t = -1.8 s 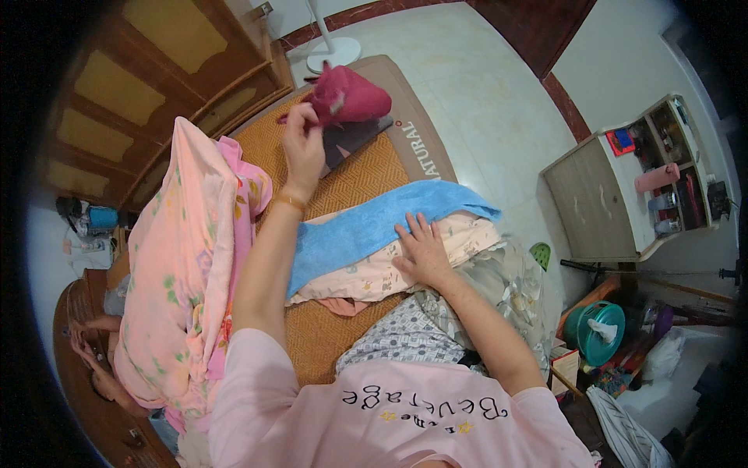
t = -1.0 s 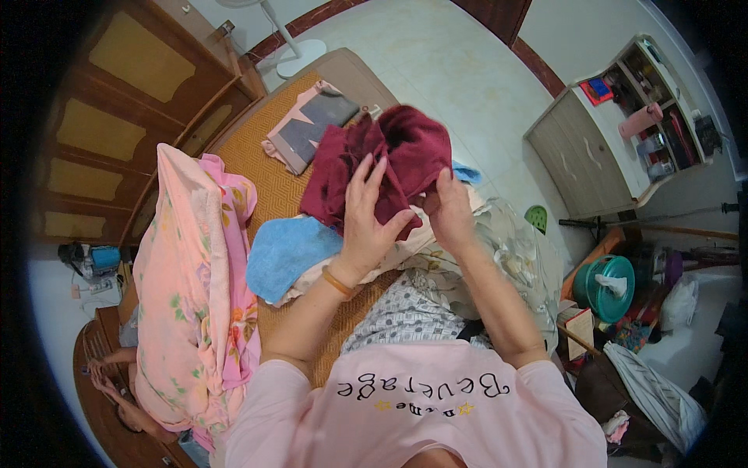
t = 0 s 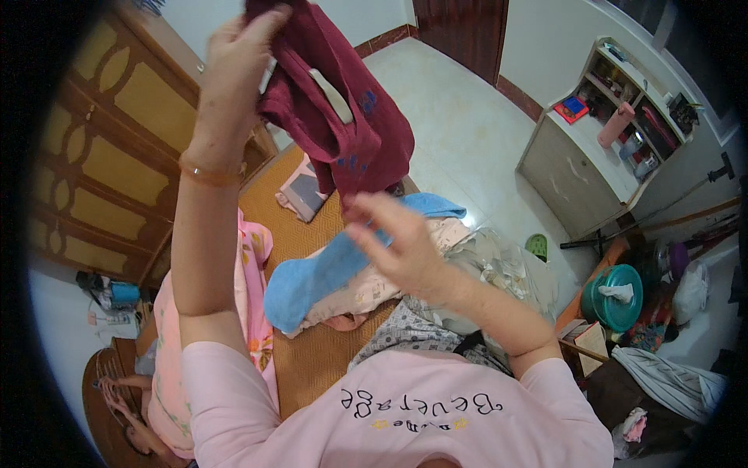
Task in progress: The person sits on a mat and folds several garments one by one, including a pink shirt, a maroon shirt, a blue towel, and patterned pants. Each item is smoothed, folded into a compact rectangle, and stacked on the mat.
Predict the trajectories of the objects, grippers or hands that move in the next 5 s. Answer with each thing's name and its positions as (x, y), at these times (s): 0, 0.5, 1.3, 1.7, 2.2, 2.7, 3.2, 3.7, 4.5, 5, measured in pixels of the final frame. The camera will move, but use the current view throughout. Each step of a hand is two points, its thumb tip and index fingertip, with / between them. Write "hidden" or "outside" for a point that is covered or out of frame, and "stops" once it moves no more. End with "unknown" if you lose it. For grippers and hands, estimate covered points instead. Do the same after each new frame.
maroon shirt with blue lettering: (339, 111) (276, 119) (345, 249) stops
pink and grey shirt: (304, 191) (304, 191) (304, 191) (304, 191) (313, 173) (337, 190) (344, 200) (332, 187) (427, 156) (482, 149)
left hand: (275, 8)/(281, 9) (110, 84)/(126, 54) (255, 313)/(256, 308) (288, 250)/(279, 238) (298, 195)/(299, 197) (355, 235)/(355, 234) (313, 224)/(306, 227) (284, 174)/(288, 172) (373, 209)/(342, 178) (416, 245)/(413, 222)
right hand: (356, 228)/(353, 195) (377, 177)/(377, 165) (407, 252)/(409, 243) (393, 279)/(375, 255) (394, 283)/(375, 255) (392, 289)/(374, 254) (388, 248)/(395, 233) (404, 193)/(403, 193) (492, 143)/(464, 126) (577, 124)/(536, 87)

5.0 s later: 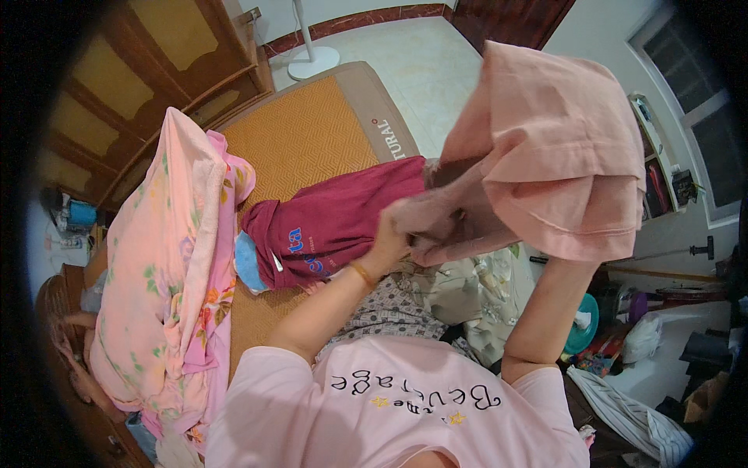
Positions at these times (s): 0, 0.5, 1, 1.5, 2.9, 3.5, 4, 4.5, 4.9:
pink and grey shirt: (538, 158) (358, 140) (389, 221) (389, 219) (376, 224) stops
left hand: (421, 225)/(423, 201) (89, 182)/(96, 156) (333, 240)/(321, 223) (298, 254)/(294, 242) (235, 357)/(237, 348) (369, 305)/(375, 301) (376, 284)/(385, 291) (360, 284)/(368, 294) (368, 284)/(372, 288)
right hand: (632, 175)/(616, 133) (545, 132)/(504, 88) (486, 214)/(474, 208) (460, 221)/(453, 220) (444, 364)/(451, 362) (478, 440)/(477, 442) (459, 324)/(458, 316) (352, 343)/(347, 337) (385, 312)/(388, 309)

